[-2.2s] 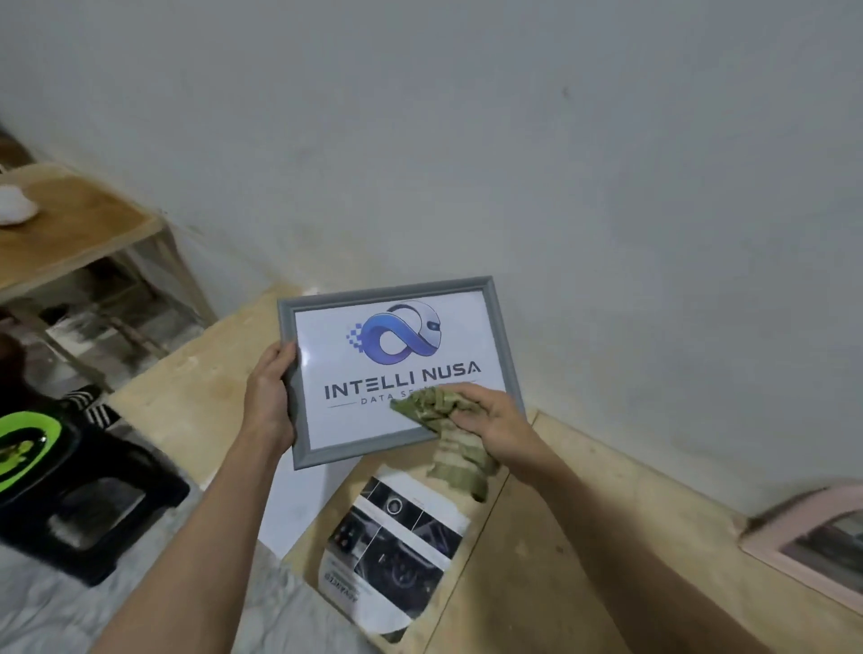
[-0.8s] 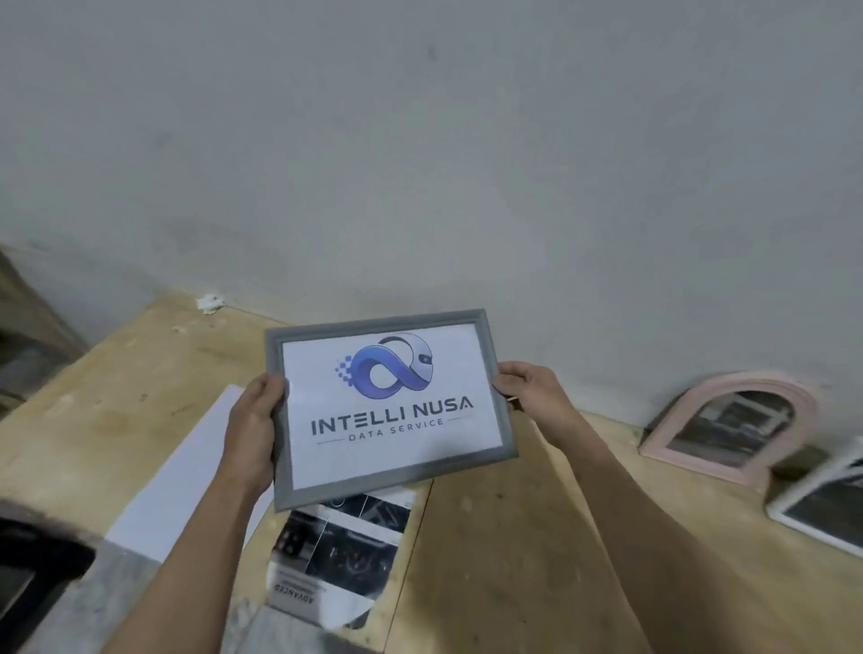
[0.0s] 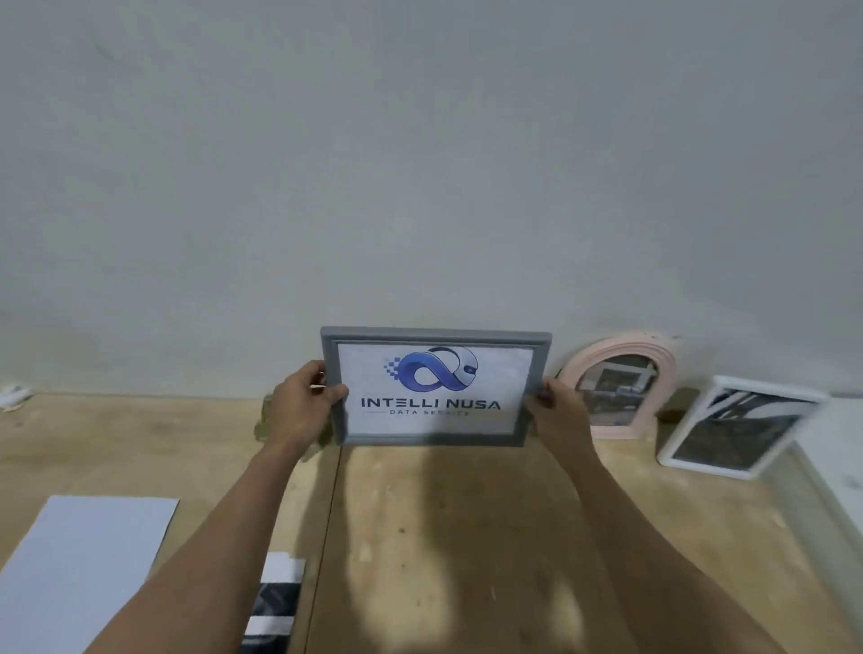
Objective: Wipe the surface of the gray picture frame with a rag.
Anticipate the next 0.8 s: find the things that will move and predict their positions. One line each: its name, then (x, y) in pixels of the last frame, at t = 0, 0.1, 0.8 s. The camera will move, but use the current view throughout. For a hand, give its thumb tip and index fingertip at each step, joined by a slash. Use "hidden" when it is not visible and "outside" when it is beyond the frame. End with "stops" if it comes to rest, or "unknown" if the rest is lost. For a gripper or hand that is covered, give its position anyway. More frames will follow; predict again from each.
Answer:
left hand: (343, 387)/(337, 374) (350, 389)/(348, 374) (361, 396)/(336, 376)
right hand: (529, 400)/(529, 404) (525, 402)/(523, 405) (510, 421)/(521, 400)

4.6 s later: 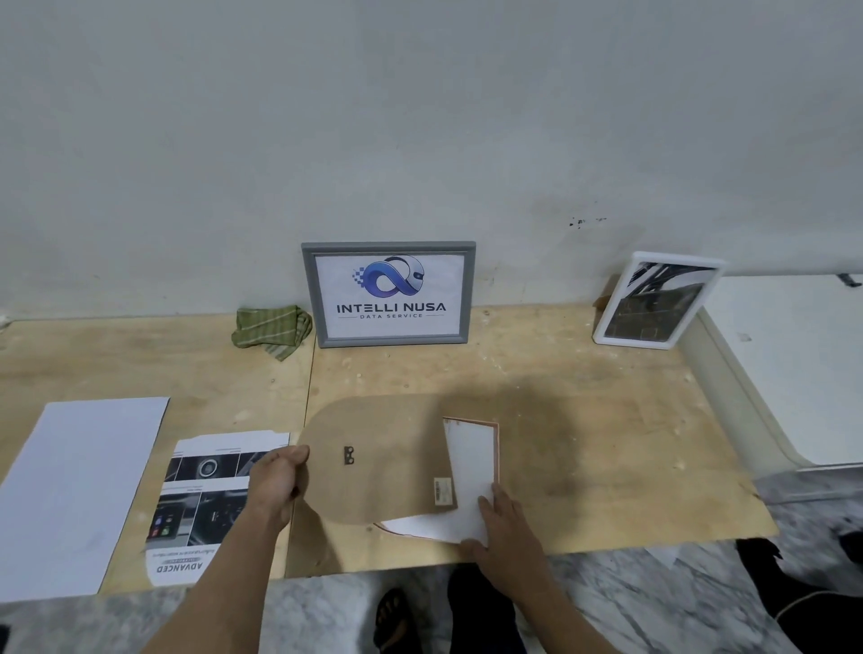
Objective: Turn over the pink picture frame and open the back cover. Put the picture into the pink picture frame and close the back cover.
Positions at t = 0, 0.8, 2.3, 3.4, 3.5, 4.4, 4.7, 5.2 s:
pink arched picture frame: (452, 479) (446, 496) stops
brown arched back cover: (378, 458) (530, 455) (617, 484) stops
picture with white back: (467, 479) (467, 479) (441, 470) (436, 471) (423, 470) (74, 500) (78, 493) (73, 502)
left hand: (306, 453)/(308, 454) (463, 457)/(469, 445) (389, 457)/(382, 463) (369, 488)/(372, 490) (357, 490)/(360, 492) outside outside (167, 572)/(161, 594)
right hand: (464, 532)/(479, 493) (623, 474)/(610, 462) (481, 481)/(485, 480) (500, 473)/(499, 474) (489, 463)/(487, 469) (99, 436)/(108, 438) (106, 434)/(112, 420) (220, 444)/(226, 427)

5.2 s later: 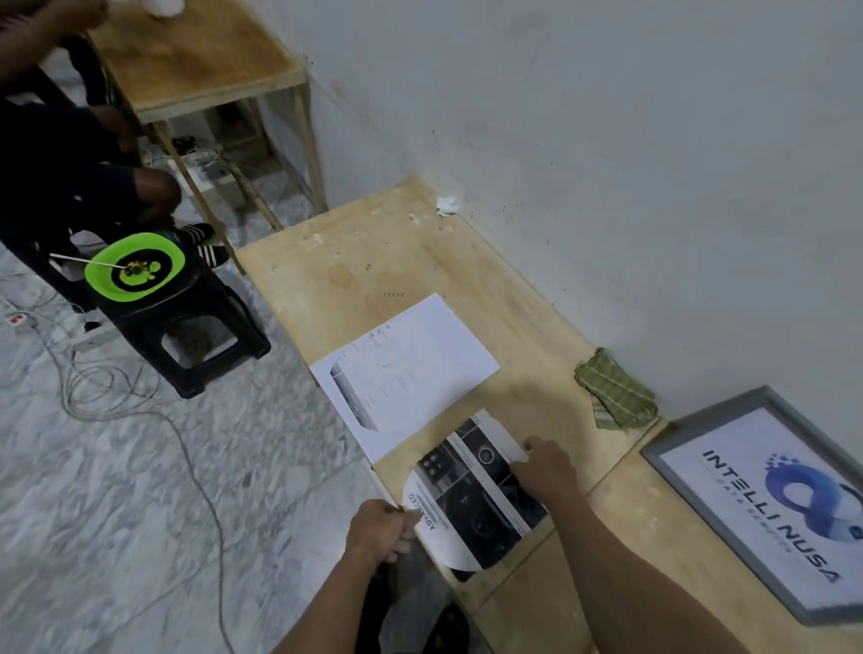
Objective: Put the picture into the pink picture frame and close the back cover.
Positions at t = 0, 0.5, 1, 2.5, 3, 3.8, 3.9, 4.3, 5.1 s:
car brochure picture: (472, 491) (473, 491) (474, 503) outside outside outside outside outside hidden
left hand: (419, 516)/(407, 530) (434, 510)/(415, 523) (413, 536)/(410, 540) outside outside outside outside outside outside
right hand: (517, 462)/(525, 446) (536, 512)/(541, 487) (548, 526)/(553, 506) outside outside outside outside outside outside

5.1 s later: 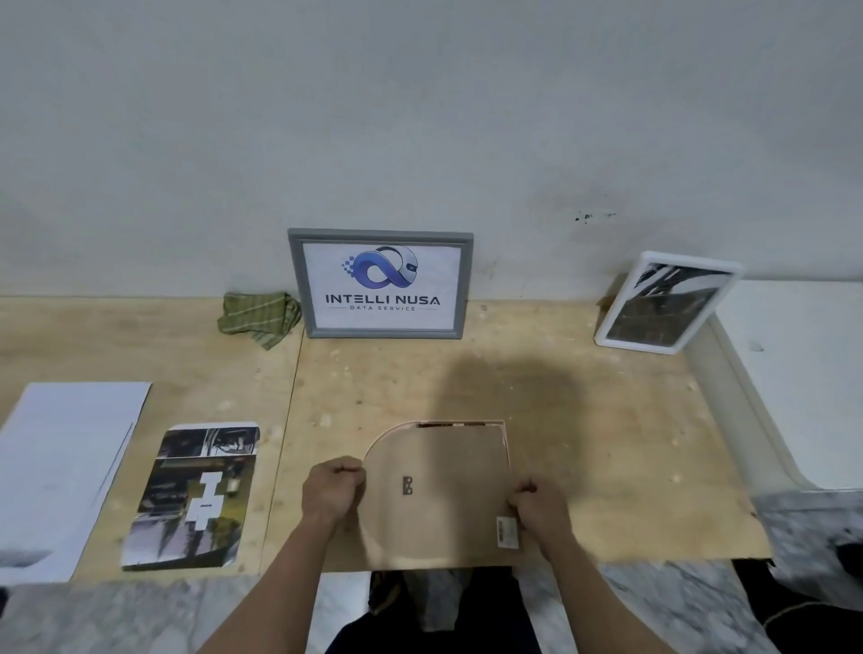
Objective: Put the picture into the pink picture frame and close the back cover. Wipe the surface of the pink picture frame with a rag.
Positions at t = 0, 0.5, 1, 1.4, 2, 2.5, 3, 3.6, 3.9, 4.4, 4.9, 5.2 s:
green striped rag: (259, 317) (259, 317) (259, 317) (259, 317) (259, 317) (259, 317) (259, 317) (259, 317) (259, 317) (239, 312) (265, 329) (139, 183)
pink arched picture frame: (437, 485) (436, 492) (424, 450) (426, 436) (427, 430) (426, 371) (378, 430) (134, 551) (97, 536) (124, 415) (103, 376) (66, 353)
brown arched back cover: (438, 495) (436, 493) (422, 451) (423, 438) (423, 436) hidden hidden hidden hidden hidden hidden hidden
car brochure picture: hidden hidden hidden hidden hidden (414, 367) (380, 433) (119, 563) (77, 544) (108, 412) (89, 368) (44, 349)
left hand: (360, 476)/(366, 470) (371, 479)/(374, 461) (369, 470)/(366, 439) (373, 472)/(364, 410) (355, 438)/(350, 411) (355, 342)/(371, 355) (317, 486)/(319, 480) (14, 640)/(52, 616) outside/(16, 585) (45, 447)/(55, 431) (31, 400)/(33, 389) outside
right hand: (514, 505)/(511, 503) (503, 488)/(501, 489) (472, 494)/(478, 464) (470, 461)/(479, 438) (487, 405)/(483, 410) (462, 425)/(447, 423) (471, 384)/(477, 428) (210, 479)/(251, 508) (154, 472)/(207, 496) (213, 322)/(228, 310) (249, 321)/(249, 319) (118, 200)/(84, 164)

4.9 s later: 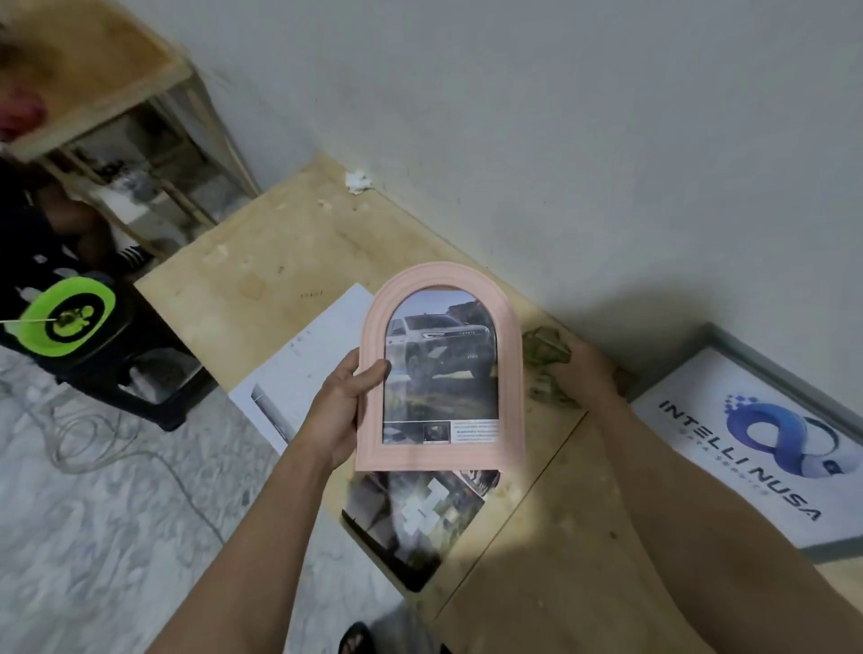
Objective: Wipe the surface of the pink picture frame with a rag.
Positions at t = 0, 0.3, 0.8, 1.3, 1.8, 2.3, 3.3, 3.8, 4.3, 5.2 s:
green striped rag: (546, 357) (608, 214) (366, 593) (114, 582) hidden hidden hidden outside outside outside
pink arched picture frame: (440, 371) (455, 383) (341, 478) (154, 652) hidden outside outside outside outside (1, 628)
car brochure picture: (441, 367) (455, 377) (340, 460) (96, 595) hidden outside outside (39, 628) hidden outside
left hand: (387, 366)/(393, 356) (392, 368)/(404, 349) (225, 437)/(236, 408) outside unknown
right hand: (558, 364)/(555, 358) (628, 259)/(627, 200) (398, 647)/(306, 576) outside unknown

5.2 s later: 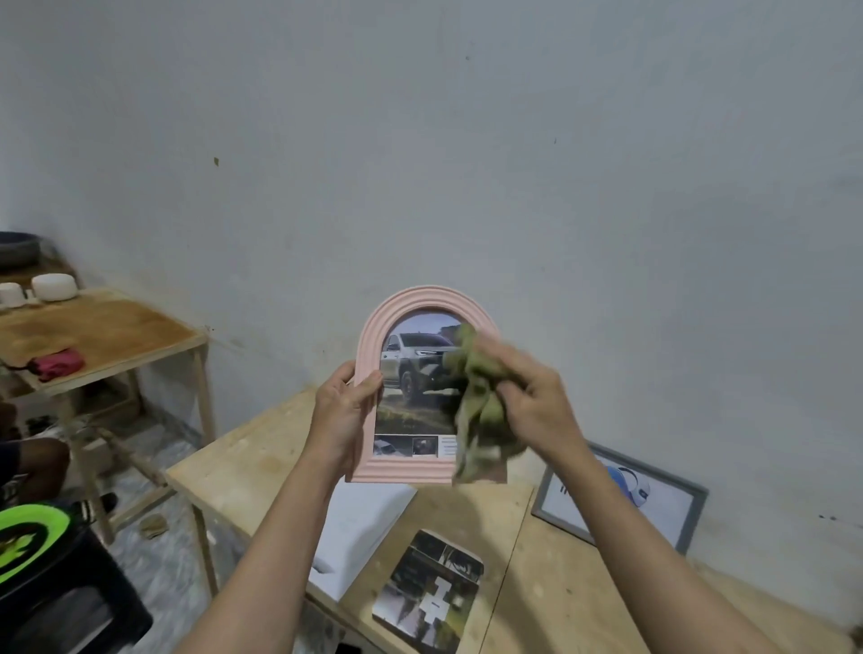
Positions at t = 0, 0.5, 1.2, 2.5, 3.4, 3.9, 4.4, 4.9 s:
green striped rag: (480, 401) (405, 452) (343, 400) (429, 336) (376, 399) (460, 333) (394, 463) (394, 496)
pink arched picture frame: (426, 387) (428, 392) (415, 377) (405, 377) (419, 388) (418, 396) (404, 404) (421, 430)
car brochure picture: (422, 384) (425, 378) (414, 366) (399, 374) (418, 368) (414, 395) (402, 395) (420, 427)
left hand: (382, 375)/(384, 369) (374, 387)/(383, 382) (336, 352)/(374, 360) (342, 352)/(357, 361) (362, 365)/(372, 372) (359, 363)/(372, 377) (349, 381)/(361, 391) (370, 414)/(372, 432)
right hand: (504, 386)/(476, 339) (421, 438)/(380, 416) (347, 424)/(329, 376) (458, 336)/(424, 307) (402, 420)/(366, 377) (499, 328)/(474, 272) (391, 499)/(378, 446) (434, 513)/(384, 483)

